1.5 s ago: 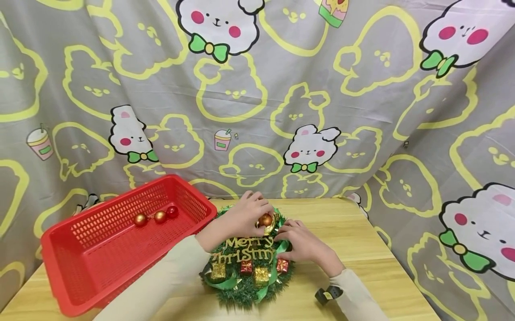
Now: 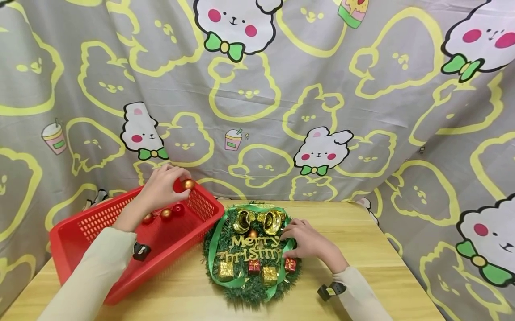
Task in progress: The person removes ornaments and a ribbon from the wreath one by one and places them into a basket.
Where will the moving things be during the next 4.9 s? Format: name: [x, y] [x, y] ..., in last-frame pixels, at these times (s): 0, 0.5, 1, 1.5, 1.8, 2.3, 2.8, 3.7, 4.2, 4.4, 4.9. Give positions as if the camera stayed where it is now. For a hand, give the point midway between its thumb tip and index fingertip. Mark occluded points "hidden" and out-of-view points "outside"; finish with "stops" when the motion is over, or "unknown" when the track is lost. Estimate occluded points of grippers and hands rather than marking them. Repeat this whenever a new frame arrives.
small gold ball ornament: [188, 185] [181, 194] [185, 202] [186, 209] [186, 211] [185, 214] stops
left hand: [187, 187] [180, 198] [184, 204] [186, 211] [187, 213] [186, 216] [186, 215] [185, 203] [205, 189] [219, 192] [251, 212]

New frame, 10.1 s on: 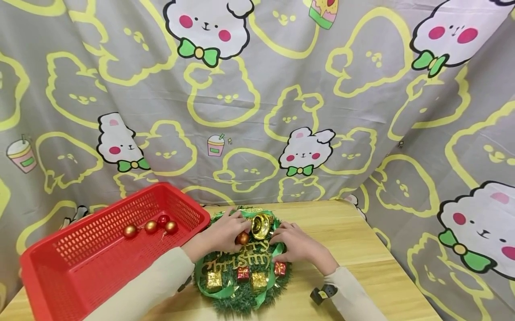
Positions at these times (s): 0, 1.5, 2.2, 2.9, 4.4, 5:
small gold ball ornament: [243, 238] [230, 215] [205, 201] [179, 193] [146, 220] [146, 226]
left hand: [243, 241] [231, 218] [204, 205] [179, 196] [146, 224] [146, 228]

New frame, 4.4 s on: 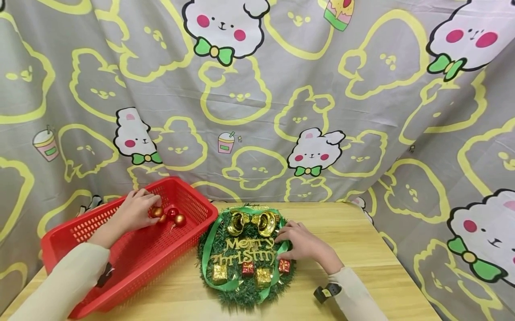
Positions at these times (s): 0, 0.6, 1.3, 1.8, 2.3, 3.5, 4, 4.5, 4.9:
small gold ball ornament: [158, 212] [157, 218] [157, 222] stops
left hand: [157, 216] [157, 220] [158, 223] [159, 223] [164, 219] [227, 193] [234, 201] [231, 206] [228, 210]

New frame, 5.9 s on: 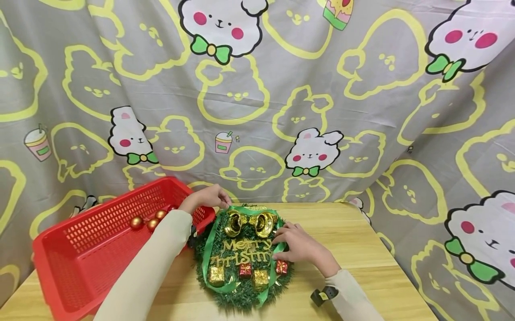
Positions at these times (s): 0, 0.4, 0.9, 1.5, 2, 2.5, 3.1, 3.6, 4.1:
green satin ribbon: [231, 207] [235, 202] [251, 198] [268, 193] [251, 175] [234, 163] [225, 155] [215, 147] [184, 134]
left hand: [228, 208] [231, 204] [250, 198] [270, 192] [251, 174] [233, 163] [224, 154] [212, 144] [181, 131]

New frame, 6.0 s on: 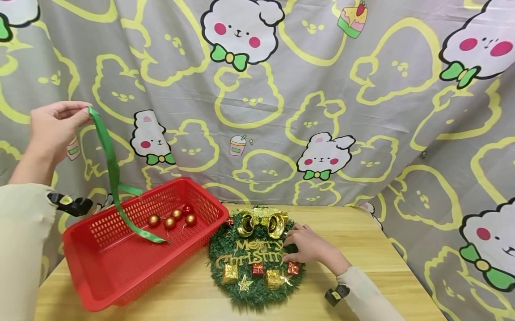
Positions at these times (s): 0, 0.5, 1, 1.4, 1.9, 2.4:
green satin ribbon: [112, 160] [136, 174] [157, 203] [149, 224] [141, 235] [143, 242]
left hand: [88, 108] [124, 126] [149, 167] [138, 191] [123, 213] [132, 226]

